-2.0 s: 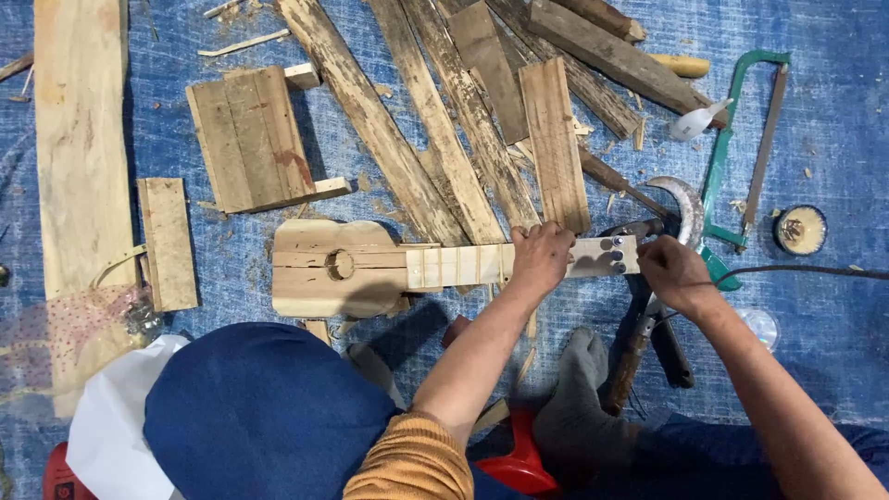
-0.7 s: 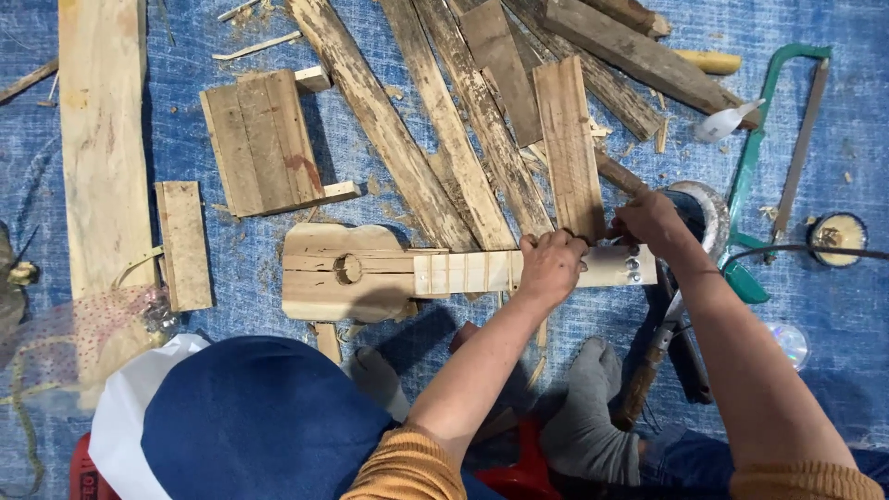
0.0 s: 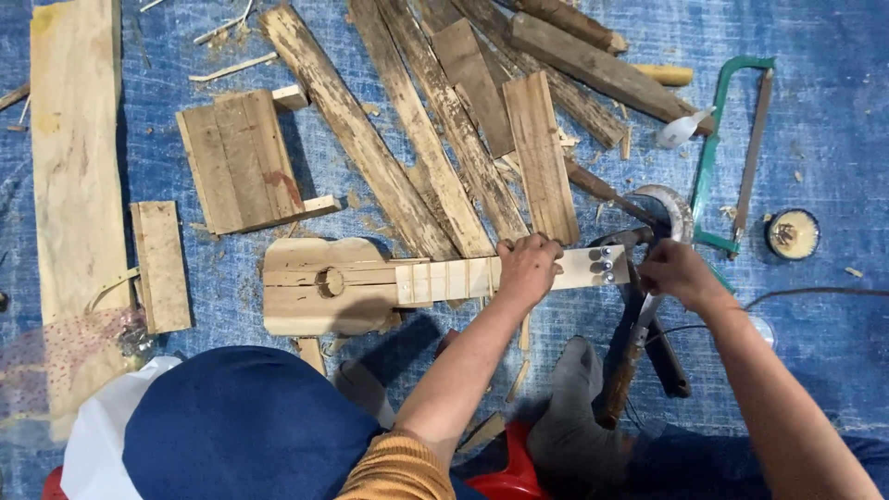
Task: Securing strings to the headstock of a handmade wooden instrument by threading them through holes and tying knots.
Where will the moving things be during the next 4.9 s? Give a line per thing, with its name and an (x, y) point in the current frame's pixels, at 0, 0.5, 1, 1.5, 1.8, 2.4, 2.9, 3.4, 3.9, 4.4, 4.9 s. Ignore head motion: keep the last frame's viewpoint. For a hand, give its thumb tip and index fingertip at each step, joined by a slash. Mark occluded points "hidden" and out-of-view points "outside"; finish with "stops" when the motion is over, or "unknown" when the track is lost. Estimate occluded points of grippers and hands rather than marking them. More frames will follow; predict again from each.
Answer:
thin clear nylon string: (611, 260) (595, 266) (586, 255) (568, 249) (565, 245) (582, 274) (590, 281) (596, 262) (572, 242) (582, 246) (594, 249)
left hand: (560, 270)/(557, 257) (559, 271)/(557, 260) (556, 269)/(556, 261) (549, 254)/(551, 259) (548, 253)/(549, 259) (576, 262)/(574, 261) (588, 279)/(584, 278) (567, 262)/(567, 263) (574, 256)/(567, 254) (566, 248)/(560, 246) (567, 254)/(568, 254)
right hand: (642, 267)/(643, 275) (622, 278)/(617, 273) (621, 269)/(614, 269) (586, 260)/(579, 265) (574, 244)/(574, 244) (579, 303)/(577, 297) (579, 302)/(575, 299) (617, 268)/(614, 262) (576, 246)/(576, 247) (596, 233)/(591, 231) (619, 257)/(615, 249)

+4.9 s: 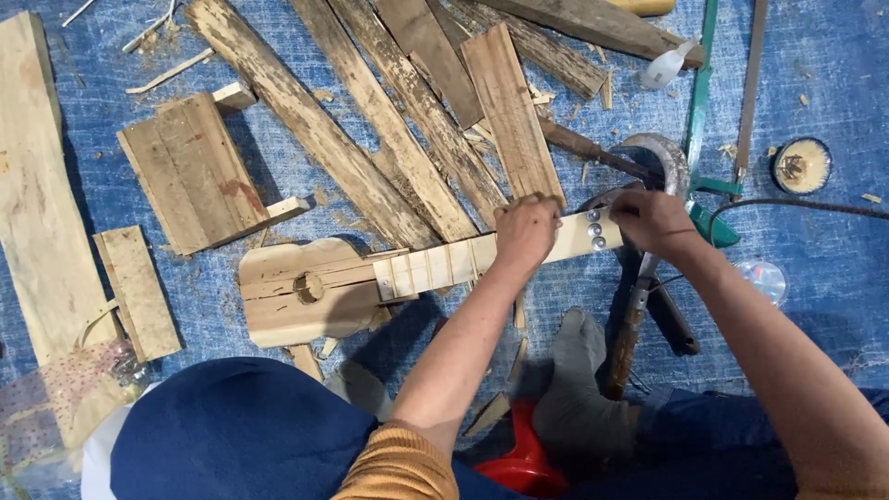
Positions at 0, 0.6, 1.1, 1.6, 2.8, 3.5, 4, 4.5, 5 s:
thin clear nylon string: (586, 211) (577, 222) (573, 227) (576, 232) (569, 224) (569, 227) (568, 229) (575, 223) (579, 221)
left hand: (557, 220)/(559, 220) (566, 226)/(567, 225) (566, 229)/(572, 224) (573, 234)/(579, 231) (547, 226)/(560, 215) (550, 228)/(562, 224) (561, 227)/(566, 225) (572, 219)/(572, 218) (573, 221)/(574, 215)
right hand: (614, 216)/(609, 208) (587, 228)/(584, 224) (580, 230)/(580, 230) (579, 238)/(578, 236) (575, 239)/(578, 238) (574, 236)/(579, 235) (571, 235)/(578, 232) (579, 232)/(578, 233) (580, 236)/(576, 231)

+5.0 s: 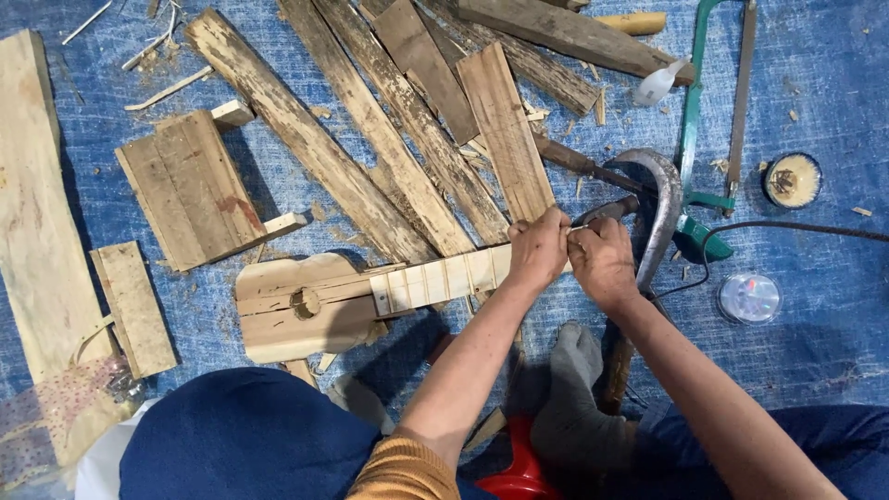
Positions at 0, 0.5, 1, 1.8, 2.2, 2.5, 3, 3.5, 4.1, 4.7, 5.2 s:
thin clear nylon string: (571, 229) (568, 226) (571, 226) (574, 233) (578, 234) (577, 237) (579, 239) (582, 240) stops
left hand: (565, 230)/(566, 223) (564, 227)/(555, 186) (569, 229)/(557, 186) (569, 229)/(567, 221) (572, 231)/(579, 229) (568, 238)/(574, 242) (570, 241)/(579, 240) stops
right hand: (572, 245)/(569, 239) (573, 226)/(569, 217) (577, 221)/(572, 217) (579, 242)/(581, 241) (579, 240)/(582, 240) (579, 244)/(581, 244) (583, 244)/(585, 241) (586, 242)/(585, 240) (585, 241)/(592, 228) (590, 249)/(592, 248) (590, 248)/(592, 239)

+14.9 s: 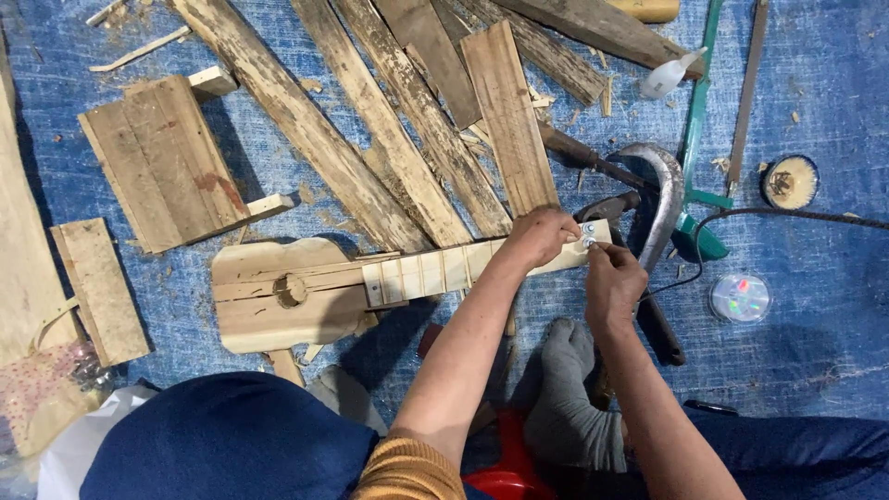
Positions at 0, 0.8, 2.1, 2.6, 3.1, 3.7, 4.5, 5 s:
handmade wooden ukulele: (410, 276) (412, 276) (411, 280) (409, 275) (407, 274) (423, 269) (438, 270) (437, 278)
left hand: (569, 234)/(580, 240) (566, 236)/(575, 239) (561, 241)/(570, 246) (558, 241)/(564, 241) (559, 237)/(560, 235) (562, 212)/(566, 243) (510, 292)/(513, 273) (400, 380)/(402, 368)
right hand: (597, 250)/(597, 248) (574, 246)/(579, 237) (583, 256)/(582, 254) (623, 240)/(618, 240) (620, 231)/(615, 227) (626, 225)/(618, 221) (621, 224)/(622, 220) (625, 234)/(625, 238)

